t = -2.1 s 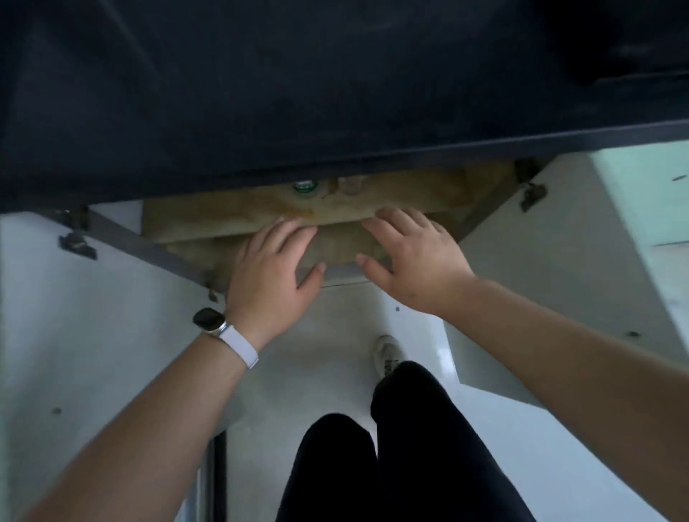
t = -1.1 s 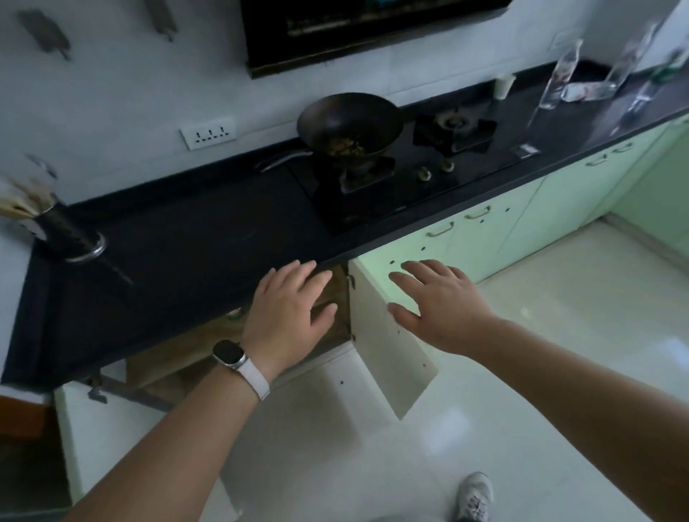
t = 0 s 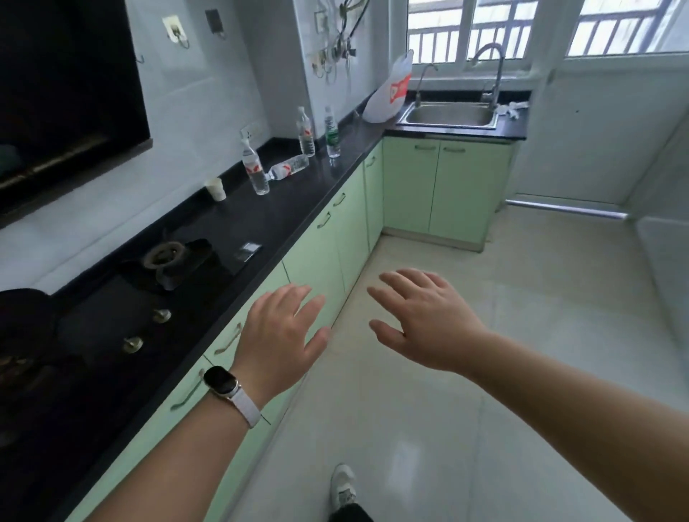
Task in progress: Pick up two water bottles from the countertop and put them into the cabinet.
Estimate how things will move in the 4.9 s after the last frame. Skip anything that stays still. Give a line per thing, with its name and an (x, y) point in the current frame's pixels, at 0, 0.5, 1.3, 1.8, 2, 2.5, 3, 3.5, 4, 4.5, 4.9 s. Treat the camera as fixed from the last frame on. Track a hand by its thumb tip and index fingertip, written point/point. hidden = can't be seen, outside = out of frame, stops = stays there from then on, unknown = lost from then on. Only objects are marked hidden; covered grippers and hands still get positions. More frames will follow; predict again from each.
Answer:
clear water bottle with red label: (254, 169) (254, 169) (254, 169) (254, 169) (254, 169) (254, 169) (254, 169) (253, 170) (251, 178) (260, 183) (269, 206)
clear water bottle with red label: (289, 168) (289, 168) (289, 168) (289, 168) (289, 168) (289, 168) (289, 168) (282, 170) (282, 181) (279, 180) (272, 192)
left hand: (321, 326)/(315, 303) (299, 238)/(299, 224) (310, 173)/(307, 167) (328, 142)/(321, 139) (319, 143)/(311, 142) (295, 145)/(289, 145) (270, 157)/(262, 157) (264, 160)/(249, 160) (263, 165)/(246, 167) (270, 169)/(255, 170) (279, 190)/(265, 192)
right hand: (375, 324)/(378, 295) (336, 232)/(346, 217) (341, 166)/(346, 161) (363, 135)/(363, 132) (353, 131)/(352, 130) (319, 133)/(319, 134) (293, 139)/(292, 141) (285, 156)/(280, 153) (286, 169)/(278, 166) (282, 167)/(277, 164) (280, 178)/(271, 174)

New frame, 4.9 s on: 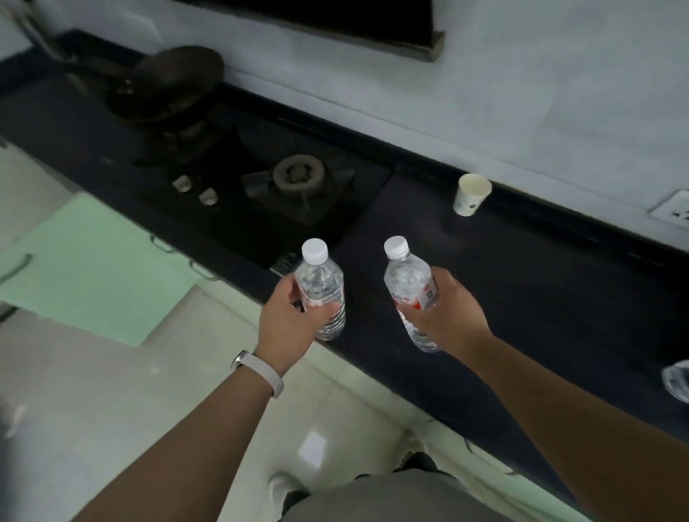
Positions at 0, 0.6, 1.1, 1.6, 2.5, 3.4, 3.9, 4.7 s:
clear water bottle with red label: (321, 291) outside outside outside outside outside outside outside
clear water bottle with red label: (412, 294) (116, 333) outside outside outside outside outside outside
left hand: (337, 307)/(316, 277) (10, 418)/outside outside outside outside outside outside outside
right hand: (400, 306)/(422, 284) (69, 368)/(89, 328) outside outside outside outside outside outside

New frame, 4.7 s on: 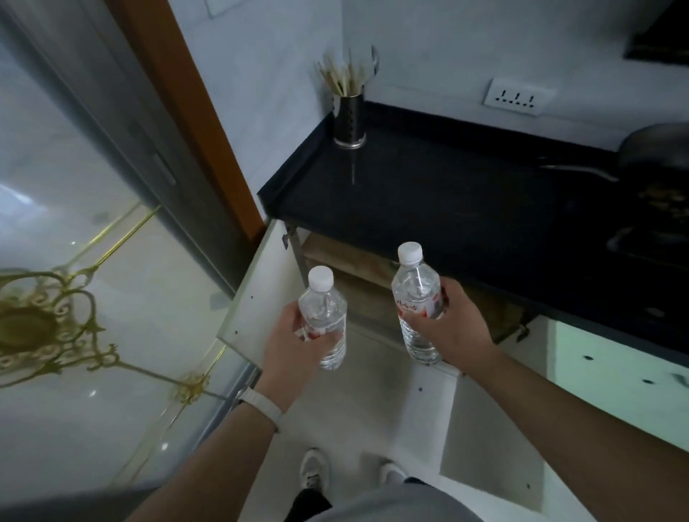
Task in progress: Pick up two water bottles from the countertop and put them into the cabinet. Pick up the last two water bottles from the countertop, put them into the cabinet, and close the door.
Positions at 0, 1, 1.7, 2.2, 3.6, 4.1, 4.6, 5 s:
clear water bottle with red label: (324, 319) (304, 280) (331, 274) (337, 245) stops
clear water bottle with red label: (419, 303) (358, 280) (365, 275) (368, 254) stops
left hand: (341, 334)/(317, 304) (316, 291)/(301, 272) (339, 280)/(329, 269) (345, 246)/(335, 234) (346, 279)/(343, 263) (330, 298)/(332, 281) (319, 314)/(329, 289) (410, 353)/(424, 321)
right hand: (404, 317)/(425, 290) (347, 292)/(367, 273) (361, 282)/(371, 269) (361, 255)/(376, 239) (368, 279)/(374, 266) (363, 295)/(371, 282) (363, 321)/(384, 294) (466, 394)/(489, 356)

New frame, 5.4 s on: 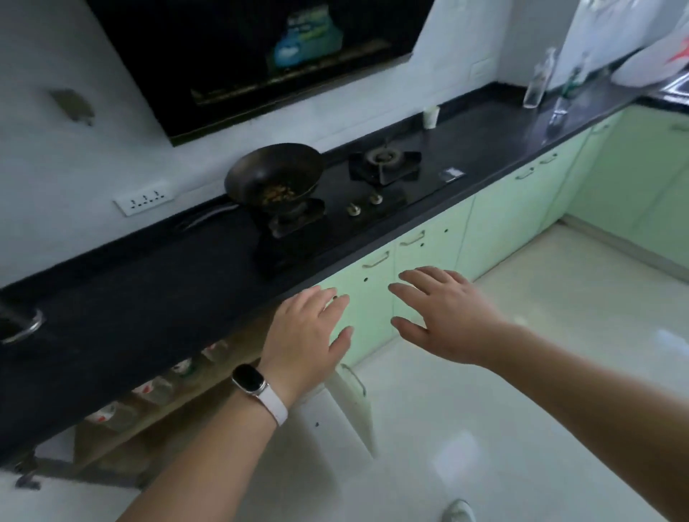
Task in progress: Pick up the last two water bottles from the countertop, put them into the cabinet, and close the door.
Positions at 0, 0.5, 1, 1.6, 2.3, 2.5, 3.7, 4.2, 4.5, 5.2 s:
left hand: (346, 328)/(340, 305) (560, 261)/(543, 240) (612, 212)/(604, 196) (573, 139)/(570, 132) (627, 100)/(619, 95) (648, 84)/(638, 80) (576, 77)/(567, 79) (557, 80)/(546, 78) (550, 77)/(532, 75) (552, 73)/(539, 69)
right hand: (397, 322)/(399, 299) (624, 270)/(614, 251) (684, 221)/(683, 213) (623, 132)/(629, 130) (676, 91)/(673, 93) outside (619, 58)/(619, 58) (596, 72)/(600, 68) (582, 78)/(583, 75) (575, 77)/(573, 69)

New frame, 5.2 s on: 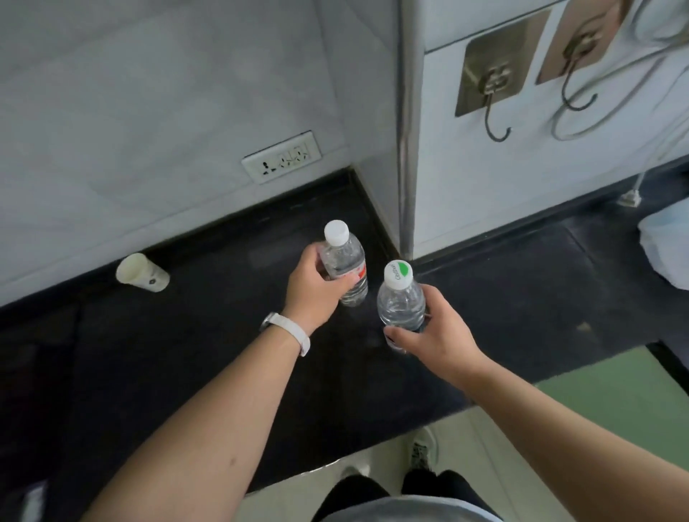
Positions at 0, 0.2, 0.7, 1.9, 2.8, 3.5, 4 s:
clear water bottle with red label: (344, 264) (308, 293) (117, 478) outside outside hidden hidden
clear water bottle with green label: (401, 306) (382, 312) (197, 438) outside outside hidden hidden
left hand: (360, 273)/(337, 248) (323, 303)/(299, 278) (136, 488)/(87, 477) outside outside unknown
right hand: (387, 332)/(404, 295) (369, 340)/(384, 301) (188, 484)/(191, 424) outside outside unknown

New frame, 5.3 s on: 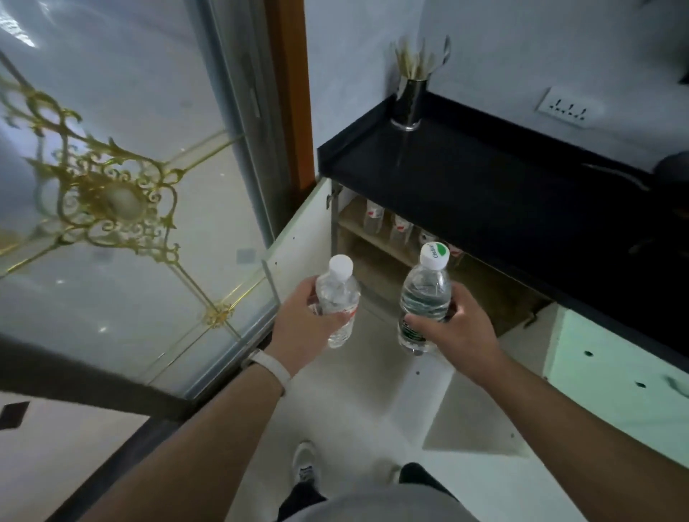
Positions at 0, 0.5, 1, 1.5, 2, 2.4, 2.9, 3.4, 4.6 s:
clear water bottle with red label: (338, 301) (392, 259) (432, 239) (437, 256) (431, 289) (448, 285) (478, 271) (492, 268) (493, 267)
clear water bottle with green label: (425, 298) (497, 278) (500, 260) (492, 276) (469, 307) (480, 299) (502, 289) (510, 285) (511, 281)
left hand: (353, 310)/(336, 285) (401, 276)/(393, 245) (438, 253)/(434, 230) (440, 269)/(440, 250) (432, 299)/(434, 283) (448, 294)/(453, 278) (485, 276)/(489, 261) (502, 271)/(505, 254) (465, 278)/(473, 264)
right hand: (407, 319)/(426, 289) (473, 290)/(504, 275) (481, 268)/(506, 260) (476, 283)/(496, 278) (457, 308)/(475, 308) (469, 298)/(490, 298) (496, 283)/(517, 285) (507, 277)/(530, 279) (492, 283)/(511, 281)

